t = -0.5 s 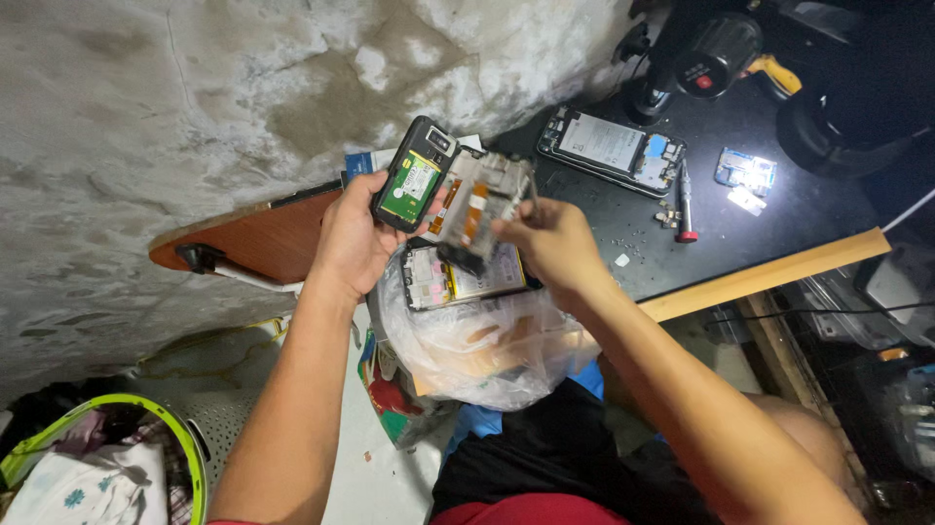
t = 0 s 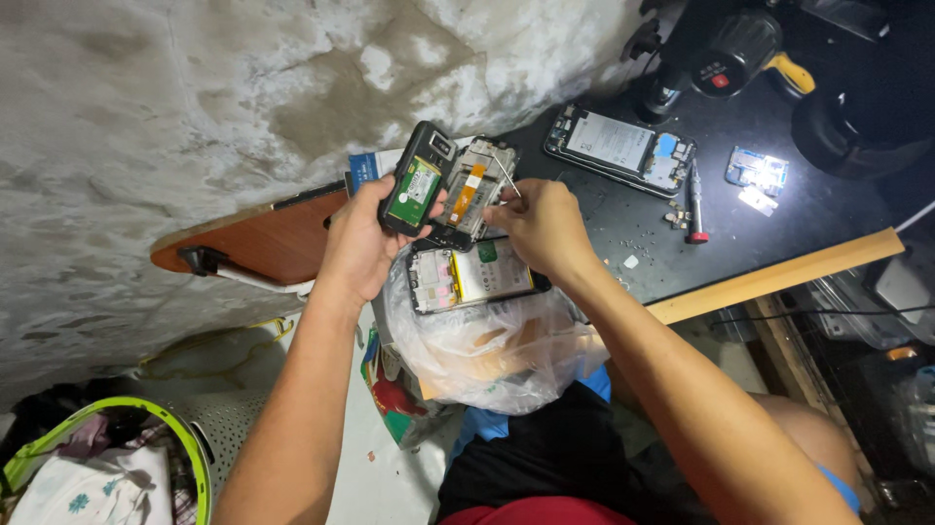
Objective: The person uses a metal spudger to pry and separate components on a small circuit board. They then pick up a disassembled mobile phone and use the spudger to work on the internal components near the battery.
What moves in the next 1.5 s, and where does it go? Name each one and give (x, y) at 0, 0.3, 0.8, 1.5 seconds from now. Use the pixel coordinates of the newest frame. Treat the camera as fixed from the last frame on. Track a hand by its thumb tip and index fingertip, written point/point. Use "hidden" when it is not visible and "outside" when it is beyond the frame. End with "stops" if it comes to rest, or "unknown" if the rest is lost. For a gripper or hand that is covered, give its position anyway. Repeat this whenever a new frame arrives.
small black mobile phone: (418, 179) (459, 186) (467, 179) (473, 173)
metal phone frame with orange flex cable: (476, 190) (497, 177) stops
thin metal spudger: (508, 179) (573, 204) (704, 383) (690, 379)
left hand: (385, 181)/(424, 179) (463, 208)/(447, 171) (478, 219)/(448, 154) (476, 217)/(463, 132)
right hand: (489, 215)/(502, 207) (540, 227)/(545, 212) (663, 383)/(657, 365) (656, 383)/(649, 370)

